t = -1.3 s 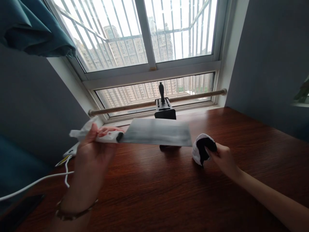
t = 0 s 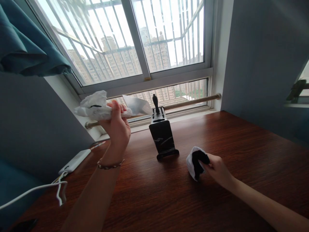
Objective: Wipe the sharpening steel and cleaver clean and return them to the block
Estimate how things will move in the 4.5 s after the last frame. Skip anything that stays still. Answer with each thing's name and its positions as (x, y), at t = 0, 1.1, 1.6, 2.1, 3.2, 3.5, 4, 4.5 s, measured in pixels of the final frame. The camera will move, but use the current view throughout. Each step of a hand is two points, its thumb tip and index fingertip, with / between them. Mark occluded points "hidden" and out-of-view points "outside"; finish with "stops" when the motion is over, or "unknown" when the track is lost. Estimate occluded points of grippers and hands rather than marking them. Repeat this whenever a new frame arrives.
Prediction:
cleaver with white-wrapped handle: (128, 107) (149, 98) (152, 106) stops
gray and black cleaning cloth: (197, 163) (199, 158) (200, 160) (202, 152) (183, 173) (208, 165) (243, 206) (228, 212)
left hand: (118, 102)/(116, 109) (149, 82)/(150, 91) (153, 94)/(154, 103) (150, 99)/(142, 100) (171, 161)/(171, 160) (180, 176)/(180, 169) (187, 194)/(191, 188) (170, 166)/(157, 151)
right hand: (200, 161)/(204, 166) (201, 158)/(203, 162) (202, 158)/(204, 163) (205, 149)/(203, 149) (200, 156)/(199, 156) (219, 150)/(213, 145) (247, 196)/(238, 172) (202, 166)/(203, 151)

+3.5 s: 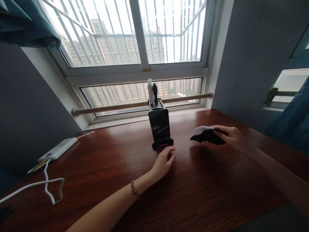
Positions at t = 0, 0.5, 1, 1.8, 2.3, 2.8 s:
cleaver with white-wrapped handle: (151, 97) (151, 97) (151, 97) (161, 96) (199, 90) (204, 90)
gray and black cleaning cloth: (208, 135) (229, 172) (221, 169) stops
black knife block: (160, 125) (160, 125) (160, 125) (168, 121) (202, 115) (207, 116)
left hand: (176, 156)/(177, 151) (182, 171)/(186, 166) (167, 149)/(156, 135) (167, 155)/(162, 137) (170, 160)/(174, 145) (171, 161)/(176, 145)
right hand: (212, 133)/(207, 130) (230, 170)/(224, 153) (197, 148)/(197, 137) (167, 126)/(180, 118) (200, 118)/(210, 114) (204, 134)/(216, 125)

